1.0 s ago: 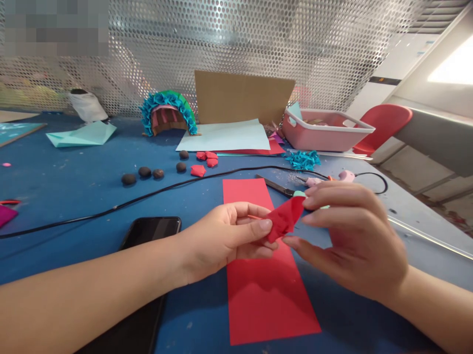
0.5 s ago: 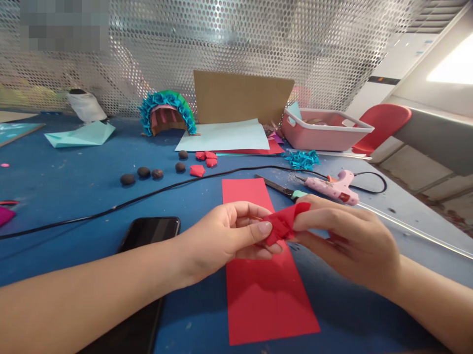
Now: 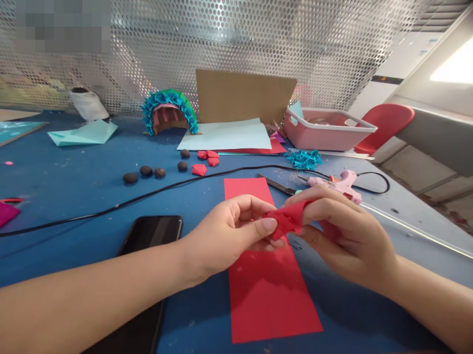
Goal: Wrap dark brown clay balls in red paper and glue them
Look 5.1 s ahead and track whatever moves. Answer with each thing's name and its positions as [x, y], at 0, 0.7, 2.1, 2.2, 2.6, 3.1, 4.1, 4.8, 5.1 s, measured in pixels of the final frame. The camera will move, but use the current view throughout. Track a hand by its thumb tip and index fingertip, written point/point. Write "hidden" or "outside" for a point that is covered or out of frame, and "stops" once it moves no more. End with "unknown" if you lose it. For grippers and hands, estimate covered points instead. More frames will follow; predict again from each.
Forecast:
red paper piece wrapped around a clay ball: [285, 220] [280, 233] [276, 226] [276, 225] [275, 230] [270, 225] [274, 227] [279, 223] [279, 224]
left hand: [288, 220]/[275, 219] [291, 234]/[280, 229] [281, 224]/[278, 230] [285, 229]/[280, 228] [284, 217]/[277, 222] [281, 231]/[275, 227] [290, 238]/[274, 226] [290, 230]/[286, 229] [288, 231]/[285, 232]
right hand: [298, 222]/[302, 229] [299, 241]/[288, 251] [287, 231]/[278, 226] [287, 231]/[276, 227] [293, 235]/[282, 235] [281, 231]/[287, 236] [278, 231]/[283, 232] [289, 225]/[285, 228] [287, 226]/[285, 227]

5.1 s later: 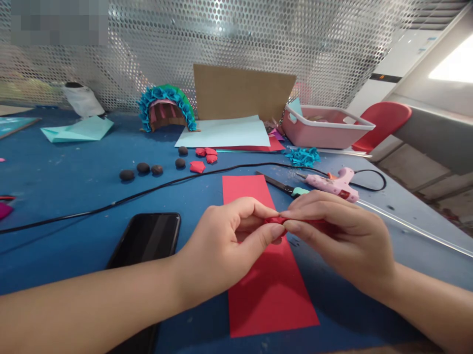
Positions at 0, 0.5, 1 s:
red paper piece wrapped around a clay ball: [277, 220] [272, 225] [249, 195]
left hand: [286, 227]/[283, 229] [277, 225]/[285, 225] [250, 191]/[255, 197]
right hand: [285, 222]/[283, 223] [292, 234]/[267, 225] [350, 176]/[327, 178]

